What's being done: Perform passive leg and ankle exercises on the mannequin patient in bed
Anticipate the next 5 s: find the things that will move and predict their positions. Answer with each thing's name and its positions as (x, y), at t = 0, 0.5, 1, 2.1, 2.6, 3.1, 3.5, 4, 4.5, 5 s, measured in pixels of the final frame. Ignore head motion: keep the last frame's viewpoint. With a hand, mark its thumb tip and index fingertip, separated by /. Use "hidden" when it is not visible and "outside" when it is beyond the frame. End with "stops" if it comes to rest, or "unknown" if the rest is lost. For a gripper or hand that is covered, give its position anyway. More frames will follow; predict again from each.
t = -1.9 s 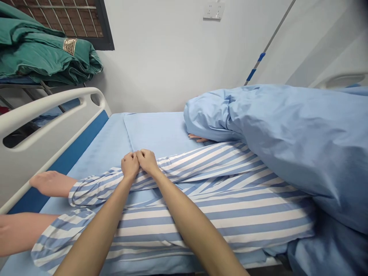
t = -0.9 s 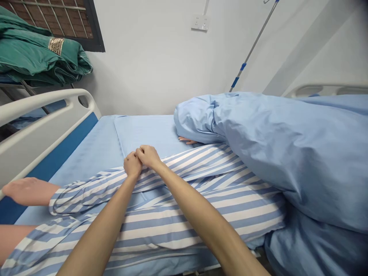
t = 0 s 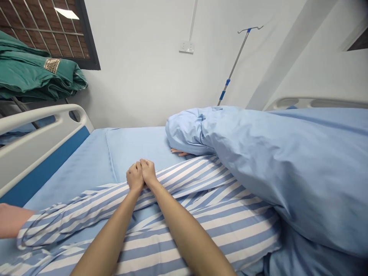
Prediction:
left hand: (139, 162)/(143, 169) (144, 164)/(146, 170) (149, 157)/(151, 165) (163, 154)/(163, 160) (166, 157)/(167, 165) (172, 154)/(172, 161) (177, 154)/(178, 162) (180, 149)/(182, 155) (189, 153)/(190, 159) (132, 161)/(132, 168)
right hand: (142, 160)/(144, 167) (148, 162)/(146, 170) (155, 155)/(156, 164) (168, 152)/(167, 161) (168, 153)/(168, 161) (178, 150)/(178, 160) (181, 149)/(181, 157) (188, 147)/(183, 154) (199, 144)/(195, 150) (201, 148)/(198, 153)

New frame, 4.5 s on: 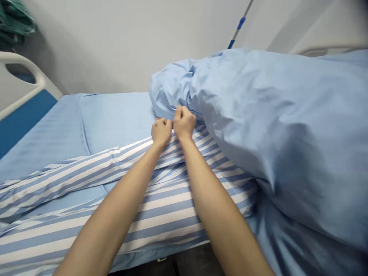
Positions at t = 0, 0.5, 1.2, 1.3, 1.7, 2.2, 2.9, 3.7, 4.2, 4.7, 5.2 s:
left hand: (168, 120)/(169, 128) (88, 132)/(89, 141) (31, 167)/(44, 173) (32, 167)/(45, 172) (29, 168)/(45, 169) (29, 167)/(45, 170) (30, 167)/(44, 171) (12, 157)/(34, 162) (32, 161)/(48, 165) (34, 162)/(47, 169) (50, 152)/(61, 160)
right hand: (180, 108)/(176, 116) (184, 113)/(180, 121) (163, 116)/(160, 122) (135, 118)/(134, 126) (14, 158)/(21, 172) (24, 165)/(30, 177) (23, 165)/(29, 177) (25, 157)/(32, 167) (22, 155)/(32, 167) (39, 157)/(50, 167) (49, 148)/(56, 160)

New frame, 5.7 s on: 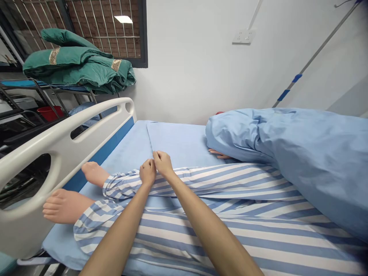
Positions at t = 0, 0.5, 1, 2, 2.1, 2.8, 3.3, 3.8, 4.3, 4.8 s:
left hand: (152, 160)/(155, 167) (158, 158)/(160, 166) (164, 157)/(167, 164) (182, 157)/(183, 163) (182, 158)/(183, 164) (185, 156)/(185, 165) (196, 156)/(199, 163) (198, 156)/(199, 164) (214, 154)/(216, 162) (216, 157)/(217, 164)
right hand: (156, 153)/(158, 162) (163, 155)/(164, 164) (168, 153)/(168, 161) (186, 153)/(187, 161) (186, 153)/(188, 161) (199, 154)/(200, 163) (202, 152)/(204, 159) (212, 155)/(215, 165) (220, 151)/(222, 159) (224, 155)/(223, 163)

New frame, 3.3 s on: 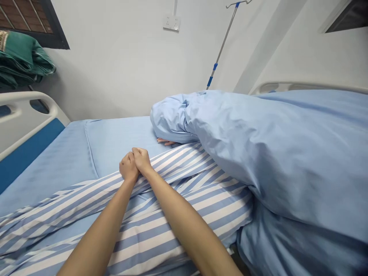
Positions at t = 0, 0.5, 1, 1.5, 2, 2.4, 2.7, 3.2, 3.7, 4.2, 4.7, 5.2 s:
left hand: (130, 153)/(136, 160) (132, 153)/(136, 162) (148, 147)/(151, 155) (150, 149)/(152, 156) (160, 143)/(162, 151) (161, 145)/(162, 152) (163, 144)/(164, 152) (168, 141)/(172, 147) (141, 152)/(143, 161) (44, 191)/(38, 205) (44, 191)/(55, 197) (49, 177)/(55, 186)
right hand: (134, 148)/(137, 155) (143, 149)/(148, 158) (150, 143)/(154, 151) (156, 146)/(158, 153) (164, 138)/(163, 147) (164, 135)/(164, 144) (167, 138)/(165, 146) (171, 134)/(170, 142) (179, 136)/(177, 143) (176, 138)/(175, 143) (53, 177)/(55, 190) (56, 176)/(58, 187)

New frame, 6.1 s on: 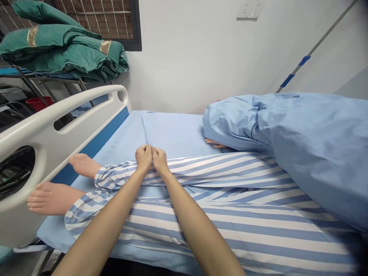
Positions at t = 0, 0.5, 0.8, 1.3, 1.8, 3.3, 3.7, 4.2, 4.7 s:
left hand: (147, 147)/(148, 154) (153, 150)/(155, 157) (155, 151)/(156, 159) (164, 147)/(165, 155) (166, 150)/(167, 157) (197, 145)/(199, 152) (198, 149)/(199, 155) (207, 137)/(208, 143) (216, 142)/(215, 149)
right hand: (153, 147)/(153, 157) (155, 146)/(154, 155) (160, 148)/(160, 158) (168, 144)/(167, 153) (173, 147)/(172, 156) (204, 139)/(204, 148) (204, 140)/(205, 149) (218, 138)/(217, 148) (227, 139)/(224, 147)

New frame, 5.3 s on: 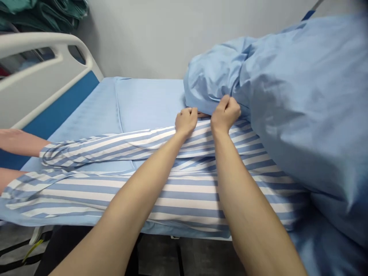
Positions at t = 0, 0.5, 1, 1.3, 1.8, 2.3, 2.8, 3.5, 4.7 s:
left hand: (195, 107)/(197, 116) (98, 144)/(91, 162) (64, 163)/(62, 179) (54, 164)/(71, 171) (57, 164)/(73, 165) (68, 160)/(78, 167) (76, 165)/(83, 167) (84, 162)/(93, 167) (108, 161)/(112, 170)
right hand: (228, 94)/(215, 105) (219, 103)/(212, 112) (171, 118)/(176, 132) (34, 162)/(47, 178) (55, 162)/(58, 171) (62, 159)/(60, 170) (74, 164)/(75, 172) (84, 158)/(78, 170) (110, 157)/(102, 171)

